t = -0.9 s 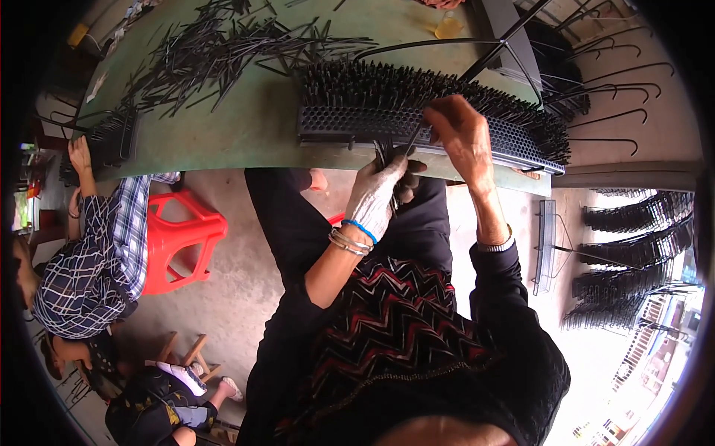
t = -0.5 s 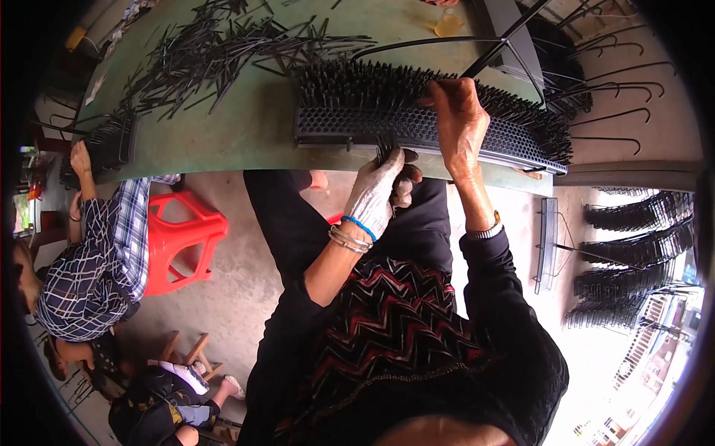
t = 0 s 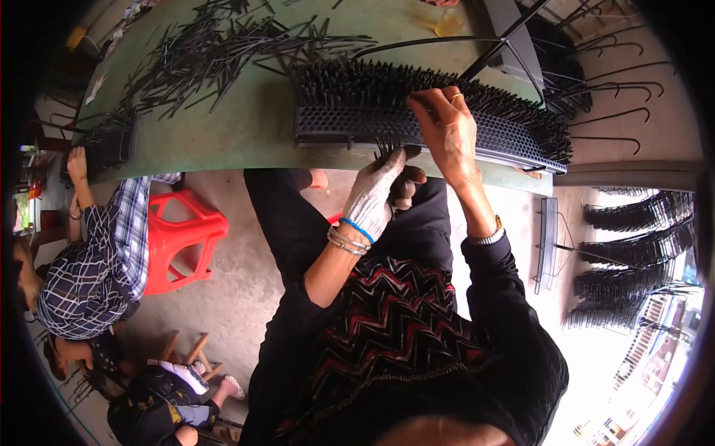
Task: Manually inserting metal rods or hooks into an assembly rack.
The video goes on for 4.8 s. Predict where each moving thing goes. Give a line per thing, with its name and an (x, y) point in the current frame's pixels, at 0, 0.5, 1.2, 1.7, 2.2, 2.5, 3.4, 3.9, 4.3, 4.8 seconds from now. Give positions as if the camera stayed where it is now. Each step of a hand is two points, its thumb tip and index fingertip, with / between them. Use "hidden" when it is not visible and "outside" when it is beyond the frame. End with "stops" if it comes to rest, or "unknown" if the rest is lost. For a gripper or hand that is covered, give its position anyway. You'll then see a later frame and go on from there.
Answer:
bundle of thin black rods: (390, 165) (398, 164) (396, 168) (394, 173) (395, 175) (394, 174) (400, 168) (399, 168) (405, 163) (409, 168)
thin black rod: hidden (411, 147) (450, 107) (443, 100) (437, 101) (438, 98) hidden hidden hidden hidden
left hand: (397, 148)/(414, 156) (408, 152)/(428, 158) (402, 148)/(419, 158) (398, 148)/(411, 154) (395, 151)/(409, 156) (395, 153)/(409, 157) (405, 153)/(419, 157) (407, 150)/(421, 155) (410, 148)/(427, 158) (416, 150)/(433, 161)
right hand: (416, 104)/(420, 97) (418, 135)/(414, 134) (454, 94)/(453, 89) (452, 87)/(449, 79) (443, 96)/(439, 87) (446, 90)/(442, 81) (432, 102)/(426, 86) (451, 106)/(455, 97) (435, 100)/(437, 89) (445, 126)/(445, 121)

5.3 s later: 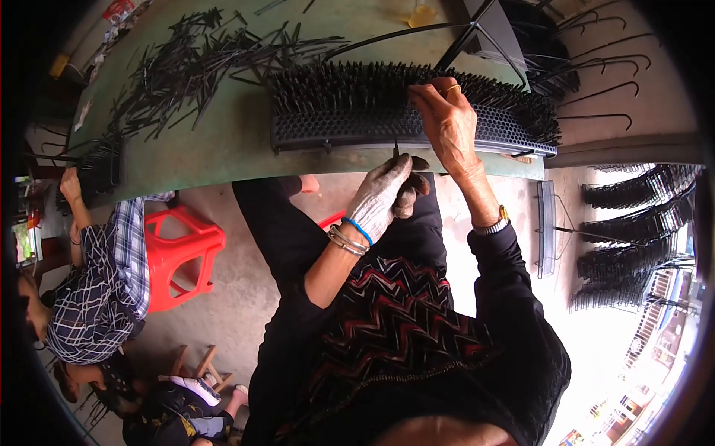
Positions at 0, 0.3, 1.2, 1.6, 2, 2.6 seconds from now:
thin black rod: hidden hidden hidden (464, 110) (452, 97) (436, 91)
left hand: (404, 158)/(421, 169) (414, 162)/(428, 171) (418, 163)/(427, 170) (417, 165)/(424, 168) (380, 176)/(394, 177) (344, 174)/(359, 174)
right hand: (415, 98)/(415, 87) (415, 142)/(413, 131) (423, 123)/(424, 110) (460, 102)/(461, 94) (454, 89)/(455, 82) (439, 92)/(440, 85)

